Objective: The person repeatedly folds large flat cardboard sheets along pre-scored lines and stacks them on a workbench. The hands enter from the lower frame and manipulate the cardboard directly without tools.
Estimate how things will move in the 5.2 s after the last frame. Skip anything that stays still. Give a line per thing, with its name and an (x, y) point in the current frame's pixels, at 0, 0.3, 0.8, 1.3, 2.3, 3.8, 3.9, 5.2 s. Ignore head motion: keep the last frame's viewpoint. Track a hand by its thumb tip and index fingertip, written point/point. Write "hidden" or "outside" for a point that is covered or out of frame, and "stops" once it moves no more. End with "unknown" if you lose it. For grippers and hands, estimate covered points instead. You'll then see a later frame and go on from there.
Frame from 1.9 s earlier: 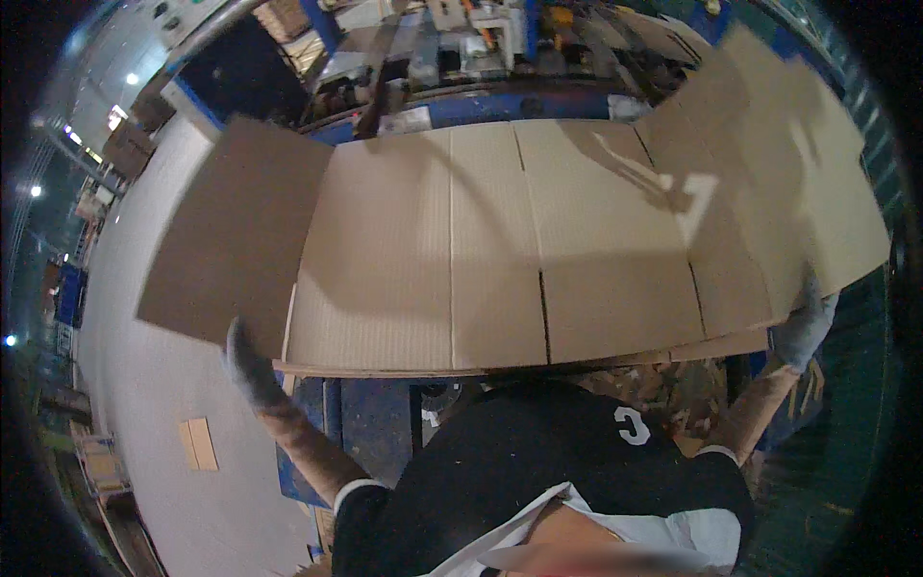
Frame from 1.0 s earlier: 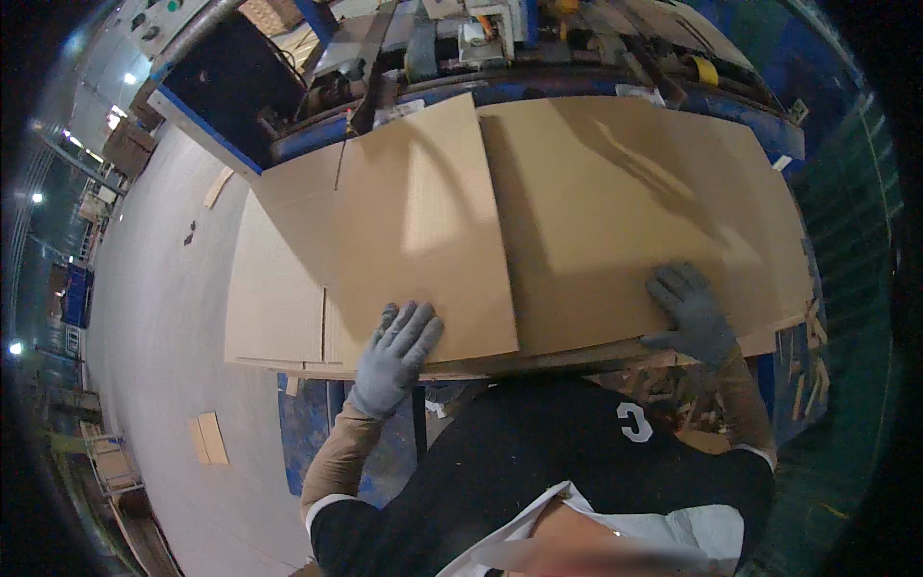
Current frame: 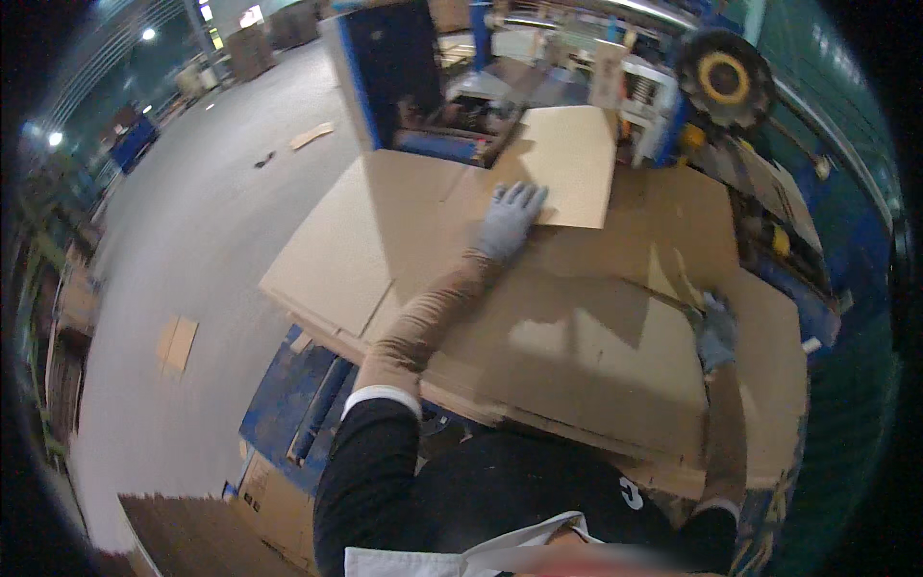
brown cardboard sheet: (606, 231) (609, 148) hidden hidden hidden hidden hidden hidden
brown cardboard sheet: (548, 332) (548, 332) (513, 324) (624, 350) (653, 235) hidden hidden hidden
brown cardboard sheet: hidden hidden hidden (371, 239) (371, 239) (653, 329) (653, 329) (652, 236)
left hand: (529, 229)/(538, 189) (385, 260)/(338, 255) (290, 284)/(292, 278) (405, 341)/(415, 312) (526, 213)/(537, 187) (256, 235)/(254, 219) (256, 235)/(256, 219) (490, 230)/(507, 198)
right hand: (692, 315)/(708, 289) (751, 411)/(766, 400) (777, 443)/(785, 438) (643, 479)/(654, 453) (652, 297)/(674, 274) (798, 436)/(809, 436) (800, 431)/(811, 428) (662, 324)/(678, 287)

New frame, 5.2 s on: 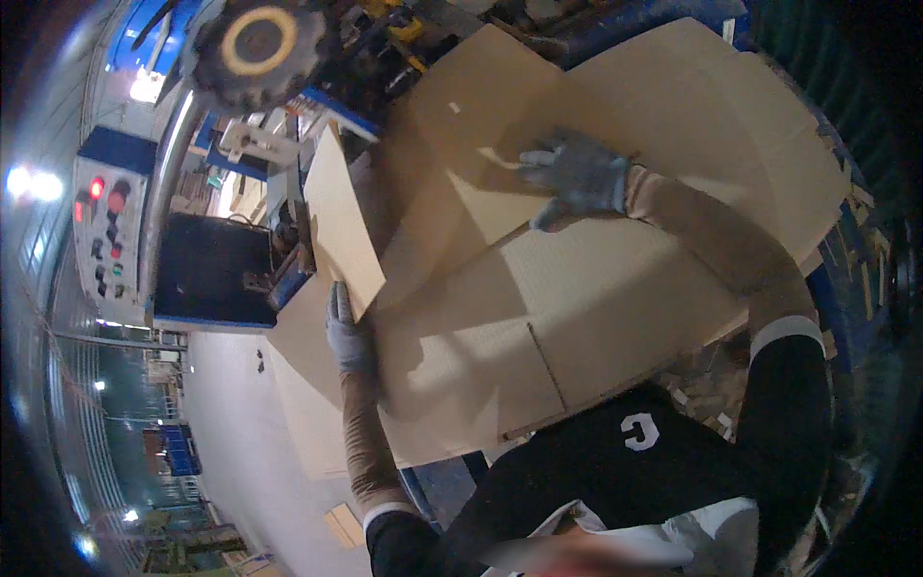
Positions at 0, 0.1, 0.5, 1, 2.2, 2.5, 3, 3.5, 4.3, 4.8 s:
brown cardboard sheet: (440, 180) (437, 161) (474, 38) hidden hidden hidden hidden hidden hidden hidden
brown cardboard sheet: (548, 296) (548, 296) (548, 296) (570, 217) (500, 314) (491, 288) (442, 175) hidden hidden hidden
brown cardboard sheet: hidden hidden hidden hidden (311, 406) (311, 406) (311, 406) (412, 353) (365, 432) (359, 442)
left hand: (362, 308)/(340, 283) (352, 290)/(326, 272) (330, 365)/(299, 370) (313, 454)/(317, 452) (412, 436)/(404, 414) (420, 415)/(421, 389) (372, 279)/(356, 254) (343, 422)/(338, 450) (316, 452)/(307, 441) (363, 455)/(349, 440)
right hand: (543, 224)/(524, 172) (528, 199)/(510, 157) (600, 238)/(577, 199) (787, 231)/(807, 203) (658, 394)/(639, 379) (637, 364)/(618, 333) (540, 204)/(526, 165) (634, 145)/(624, 119) (837, 197)/(827, 165) (633, 453)/(612, 441)

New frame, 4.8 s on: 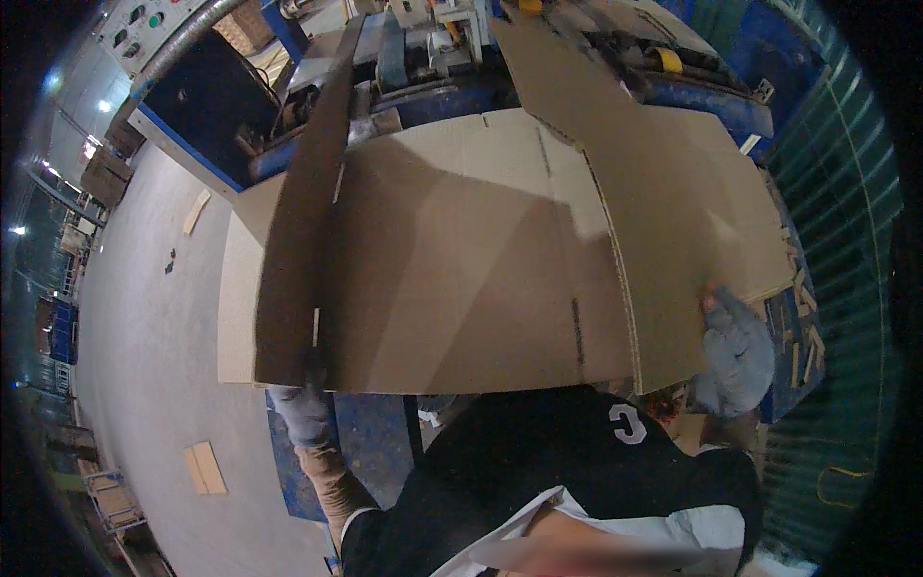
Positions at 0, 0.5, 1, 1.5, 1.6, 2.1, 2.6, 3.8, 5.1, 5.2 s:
brown cardboard sheet: (483, 252) (541, 229) (506, 224) (503, 218) (507, 217) (522, 212) (497, 183) (374, 28) hidden hidden
brown cardboard sheet: (239, 296) (239, 296) (239, 296) (239, 296) (239, 296) (239, 296) (239, 296) (434, 250) (528, 205) (523, 170)
left hand: (312, 362)/(301, 337) (402, 344)/(421, 311) (405, 341)/(397, 294) (350, 206)/(332, 226) (354, 204)/(333, 228) (380, 252)/(341, 225) (416, 284)/(407, 234) (259, 334)/(246, 353) (401, 303)/(411, 265) (403, 269)/(411, 229)
right hand: (685, 354)/(683, 330) (626, 345)/(619, 314) (496, 181)/(502, 202) (451, 185)/(457, 195) (450, 192)/(463, 196) (631, 296)/(649, 244) (663, 275)/(672, 224) (745, 264)/(753, 243) (613, 293)/(608, 249) (608, 263)/(603, 217)

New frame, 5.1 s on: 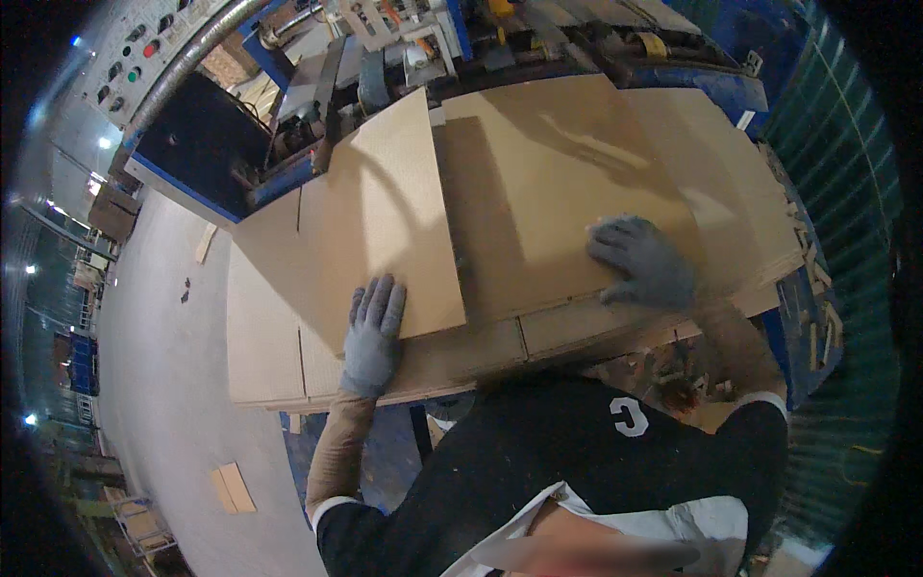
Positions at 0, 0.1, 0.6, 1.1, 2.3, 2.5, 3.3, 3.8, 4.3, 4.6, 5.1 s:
brown cardboard sheet: (505, 216) (498, 180) (438, 82) (438, 82) hidden hidden hidden hidden hidden hidden hidden
brown cardboard sheet: (274, 310) (274, 310) (274, 310) (408, 266) (515, 265) (512, 253) (499, 213) (455, 182) (440, 109) (370, 62) hidden
brown cardboard sheet: hidden hidden hidden hidden (267, 307) (267, 307) (267, 307) (267, 307) (267, 307) (395, 275) (409, 282)
left hand: (396, 321)/(401, 284) (396, 288)/(399, 249) (334, 247)/(288, 235) (255, 380)/(247, 385) (328, 384)/(313, 356) (404, 369)/(405, 329) (415, 326)/(427, 292) (411, 282)/(414, 245) (400, 181)/(366, 155) (289, 341)/(270, 372) (247, 368)/(235, 372)
right hand: (608, 294)/(599, 249) (601, 263)/(592, 216) (652, 192)/(654, 164) (758, 241)/(767, 235) (748, 328)/(756, 302) (666, 350)/(657, 333) (631, 306)/(623, 266) (624, 261)/(619, 213) (610, 157)/(606, 133) (728, 243)/(736, 232) (776, 247)/(784, 232)

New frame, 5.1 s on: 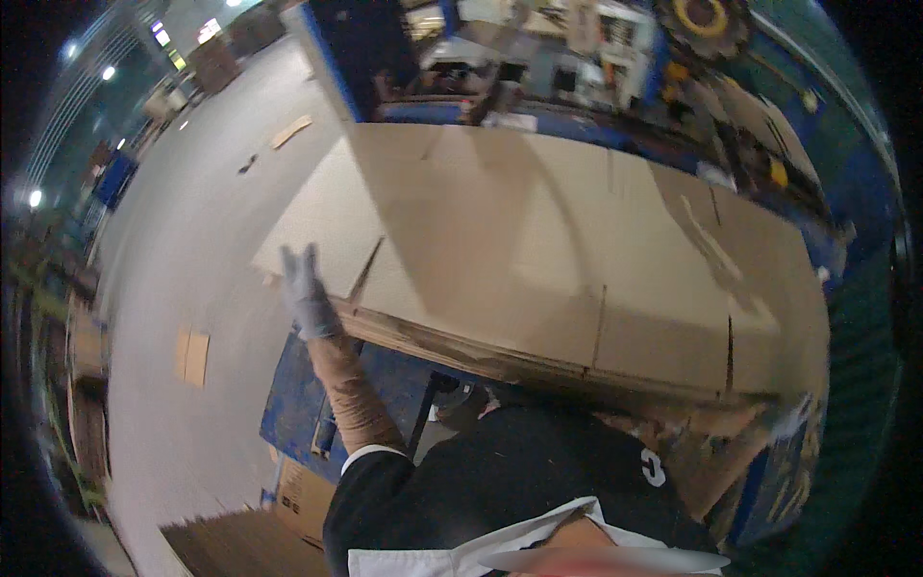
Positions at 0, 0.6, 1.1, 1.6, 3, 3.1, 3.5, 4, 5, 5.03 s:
brown cardboard sheet: (548, 252) (629, 273) (643, 244) (628, 148) hidden hidden hidden hidden hidden hidden
brown cardboard sheet: hidden (795, 325) (795, 325) (795, 325) (578, 269) (599, 273) (610, 264) (630, 242) (560, 50) (560, 50)
brown cardboard sheet: hidden hidden hidden hidden hidden (388, 216) (388, 216) (388, 216) (560, 245) (560, 248)
left hand: (304, 254)/(285, 253) (365, 304)/(362, 276) (474, 301)/(503, 272) (536, 178)/(533, 139) (308, 273)/(307, 259) (337, 291)/(338, 268) (449, 332)/(477, 303) (513, 323)/(540, 297) (336, 260)/(303, 273) (332, 266)/(303, 280)
right hand: (796, 389)/(807, 381) (698, 433)/(716, 409) (647, 380)/(659, 338) (670, 240)/(686, 212) (813, 397)/(828, 382) (773, 430)/(794, 417) (634, 401)/(627, 376) (676, 370)/(694, 329) (773, 382)/(786, 379) (774, 382)/(786, 379)

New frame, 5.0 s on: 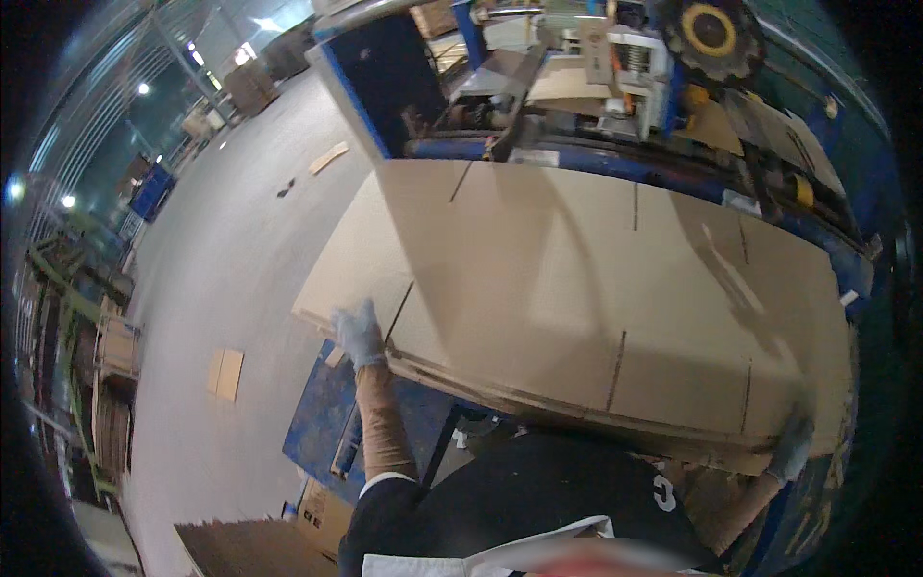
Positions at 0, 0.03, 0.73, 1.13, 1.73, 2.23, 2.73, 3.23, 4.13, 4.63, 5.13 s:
brown cardboard sheet: (570, 288) (570, 291) (579, 288) (621, 314) (641, 257) (646, 153) hidden hidden hidden hidden hidden
brown cardboard sheet: hidden hidden (569, 394) (569, 394) (569, 394) (569, 394) (646, 307) (660, 307) (630, 315) (647, 214) (680, 138)
left hand: (361, 294)/(330, 304) (357, 299)/(330, 311) (289, 287)/(297, 270) (391, 318)/(389, 297) (507, 299)/(527, 264) (517, 221)/(489, 182) (327, 271)/(302, 290) (282, 292)/(268, 297) (487, 365)/(519, 350) (520, 241)/(531, 209) (354, 251)/(340, 266)
right hand: (795, 416)/(808, 412) (796, 416)/(809, 412) (874, 347)/(876, 332) (696, 452)/(694, 433) (678, 373)/(690, 330) (707, 292)/(721, 269) (788, 410)/(800, 414) (866, 351)/(879, 351) (675, 448)/(671, 424) (695, 320)/(706, 281) (784, 386)/(809, 392)

